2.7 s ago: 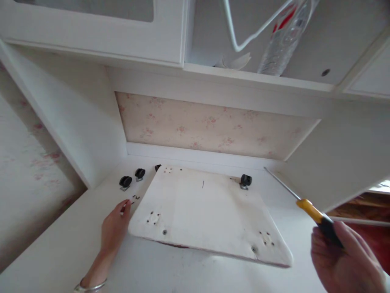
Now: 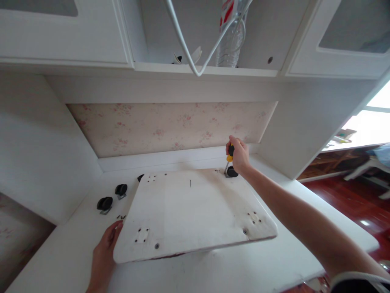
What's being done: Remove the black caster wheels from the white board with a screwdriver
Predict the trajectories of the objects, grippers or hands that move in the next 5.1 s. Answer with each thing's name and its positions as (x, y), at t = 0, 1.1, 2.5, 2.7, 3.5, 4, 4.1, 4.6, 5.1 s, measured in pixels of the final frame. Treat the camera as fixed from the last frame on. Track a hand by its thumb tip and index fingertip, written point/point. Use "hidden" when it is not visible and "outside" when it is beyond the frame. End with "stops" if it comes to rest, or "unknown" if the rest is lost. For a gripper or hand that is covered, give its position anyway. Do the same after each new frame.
left hand: (121, 229)/(121, 223) (122, 230)/(122, 224) (124, 214)/(126, 211) (125, 225)/(128, 213) (122, 231)/(127, 215) stops

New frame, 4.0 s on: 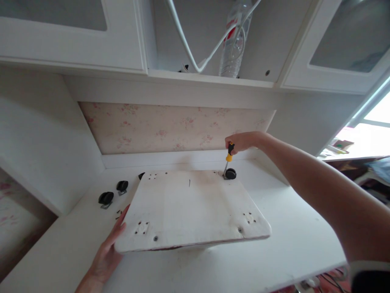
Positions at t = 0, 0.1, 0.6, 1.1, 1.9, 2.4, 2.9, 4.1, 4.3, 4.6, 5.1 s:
right hand: (232, 156)/(228, 148) (226, 152)/(228, 146) (227, 133)/(228, 140) (228, 133)/(228, 141) (226, 138)/(230, 143) (228, 136)/(228, 143) unknown

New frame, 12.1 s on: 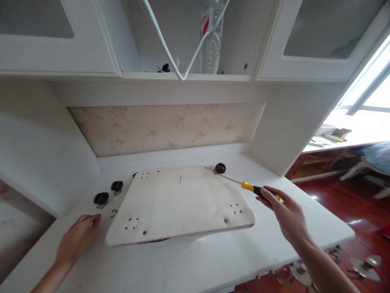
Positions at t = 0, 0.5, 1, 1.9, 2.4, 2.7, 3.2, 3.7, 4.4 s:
yellow and black screwdriver: (247, 186) (244, 174) (240, 164) (234, 162) (234, 161) (229, 159) (226, 156) (225, 151) (225, 145)
left hand: (99, 218)/(103, 218) (107, 212)/(108, 206) (119, 230)/(116, 217) (118, 232)/(116, 220) (118, 233)/(116, 220) (118, 230)/(115, 220) (181, 158)/(180, 153) (237, 141)/(243, 138) (228, 140)/(231, 134)
right hand: (264, 190)/(263, 187) (255, 174)/(256, 173) (248, 156)/(251, 157) (240, 153)/(242, 153) (239, 152)/(241, 153) (231, 150)/(235, 142) (225, 146)/(229, 140) (232, 148)/(227, 145) (252, 198)/(251, 202)

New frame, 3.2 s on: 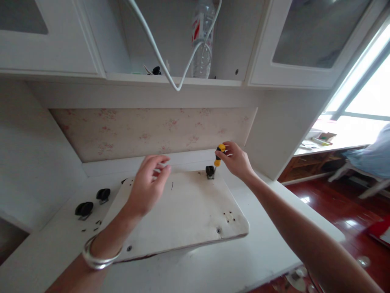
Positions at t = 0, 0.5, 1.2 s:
yellow and black screwdriver: (218, 161) (217, 156) (216, 150)
left hand: (168, 165)/(168, 160) (228, 147)/(234, 143) (220, 145)/(222, 139)
right hand: (217, 151)/(221, 145) (224, 153)/(219, 150) (244, 204)/(243, 207)

